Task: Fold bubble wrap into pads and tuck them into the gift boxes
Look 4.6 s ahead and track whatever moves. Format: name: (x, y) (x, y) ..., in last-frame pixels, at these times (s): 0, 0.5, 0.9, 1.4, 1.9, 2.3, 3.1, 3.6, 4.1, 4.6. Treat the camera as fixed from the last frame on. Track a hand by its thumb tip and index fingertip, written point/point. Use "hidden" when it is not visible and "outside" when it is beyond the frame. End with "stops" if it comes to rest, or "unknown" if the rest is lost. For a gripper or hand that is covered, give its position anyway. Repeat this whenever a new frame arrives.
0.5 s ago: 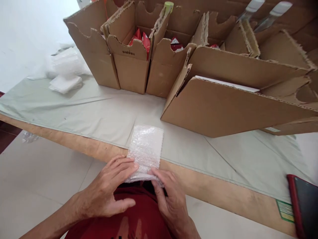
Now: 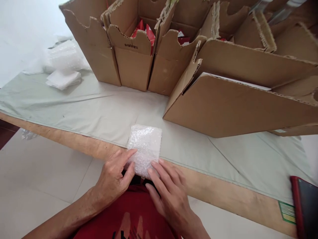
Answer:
bubble wrap sheet: (145, 149) (144, 151) (142, 145) (141, 166) (194, 163) (221, 75) (200, 88) (191, 94) (189, 92) (189, 92)
cardboard box holding a white carton: (238, 94) (238, 94) (238, 94) (238, 94) (238, 94) (246, 105) (242, 102) (244, 100) (260, 94) (277, 116)
left hand: (131, 160)/(138, 150) (131, 166)/(141, 159) (131, 149)/(135, 138) (149, 177)/(148, 160) (184, 151)/(200, 122) (203, 92)/(209, 90) (204, 95)/(211, 91) (202, 96)/(211, 91) (194, 100)/(205, 61) (215, 120)/(203, 88)
right hand: (155, 181)/(149, 173) (155, 166)/(148, 159) (152, 157)/(145, 151) (160, 180)/(154, 172) (236, 181)/(228, 159) (268, 46)/(247, 59) (205, 76)/(196, 82) (201, 83)/(196, 88) (264, 67)/(248, 58) (286, 148)/(283, 134)

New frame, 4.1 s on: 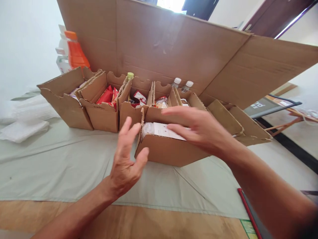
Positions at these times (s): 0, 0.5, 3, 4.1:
cardboard box holding a white carton: (174, 143) (189, 151) (233, 170) (217, 121)
left hand: (142, 147)/(140, 127) (161, 159)/(151, 134) outside/(254, 214) (156, 229)/(173, 221)
right hand: (170, 128)/(164, 122) (205, 172)/(204, 159) (277, 165)/(234, 141) (209, 143)/(217, 128)

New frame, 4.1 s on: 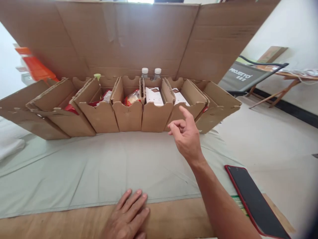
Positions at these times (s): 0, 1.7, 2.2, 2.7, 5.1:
bubble wrap sheet: (10, 148) (10, 148) (10, 148) (10, 148) (105, 192)
cardboard box holding a white carton: (157, 106) (149, 149) (151, 148) (153, 147) (170, 129)
left hand: (136, 220)/(150, 209) (93, 153)/(102, 137) unknown

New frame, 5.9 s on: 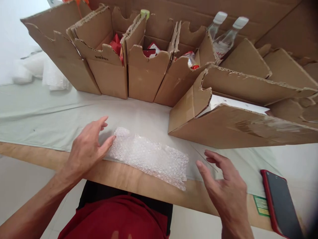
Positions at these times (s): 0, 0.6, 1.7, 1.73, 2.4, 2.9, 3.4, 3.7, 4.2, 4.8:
bubble wrap sheet: (148, 157) (147, 154) (141, 166) (140, 162) (140, 144) (140, 140) (140, 138) (141, 139) (143, 148) (142, 148)
left hand: (115, 137)/(113, 120) (134, 155)/(139, 140) (136, 117)/(142, 105) (140, 115)/(147, 100) (127, 159)/(135, 145) (124, 155)/(126, 135) (127, 151)/(129, 136) (132, 166)/(138, 157) (130, 155)/(134, 151) (131, 152)/(136, 147)
right hand: (195, 160)/(199, 151) (160, 168)/(160, 151) (160, 194)/(164, 166) (156, 195)/(160, 166) (168, 186)/(166, 168) (149, 154)/(149, 138) (149, 151)/(153, 137) (150, 166)/(144, 154) (156, 164)/(153, 156) (155, 160)/(152, 153)

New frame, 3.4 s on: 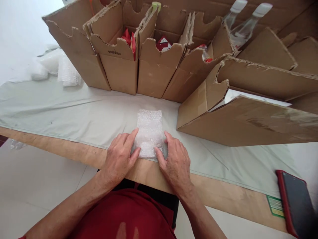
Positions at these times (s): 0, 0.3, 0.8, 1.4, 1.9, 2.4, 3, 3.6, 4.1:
bubble wrap sheet: (150, 133) (151, 135) (154, 143) (152, 143) (150, 139) (161, 162) (247, 90) (225, 97) (227, 97)
left hand: (137, 146)/(140, 131) (142, 160)/(148, 151) (140, 149)/(144, 145) (142, 147)/(146, 142) (142, 154)/(143, 144) (160, 164)/(157, 158) (166, 145)/(166, 140) (169, 148)/(170, 145) (201, 128)/(197, 92)
right hand: (159, 147)/(163, 133) (160, 161)/(155, 149) (167, 158)/(163, 151) (165, 154)/(162, 148) (159, 147)/(155, 144) (178, 177)/(170, 163) (261, 79)/(252, 88) (221, 92)/(224, 98) unknown

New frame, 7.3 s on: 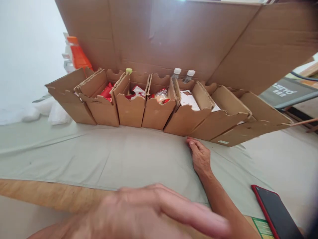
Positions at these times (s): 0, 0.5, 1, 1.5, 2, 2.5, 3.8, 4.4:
cardboard box holding a clear snack bag: (160, 102) (160, 102) (160, 102) (157, 121) (186, 167) (190, 136) (187, 136) (187, 136)
right hand: (190, 140)/(186, 141) (158, 130)/(157, 126) (164, 116)/(168, 93) (170, 137)/(169, 139) (240, 223)/(238, 191) (207, 154)/(206, 150) (146, 167)/(143, 161) (131, 161)/(130, 156)

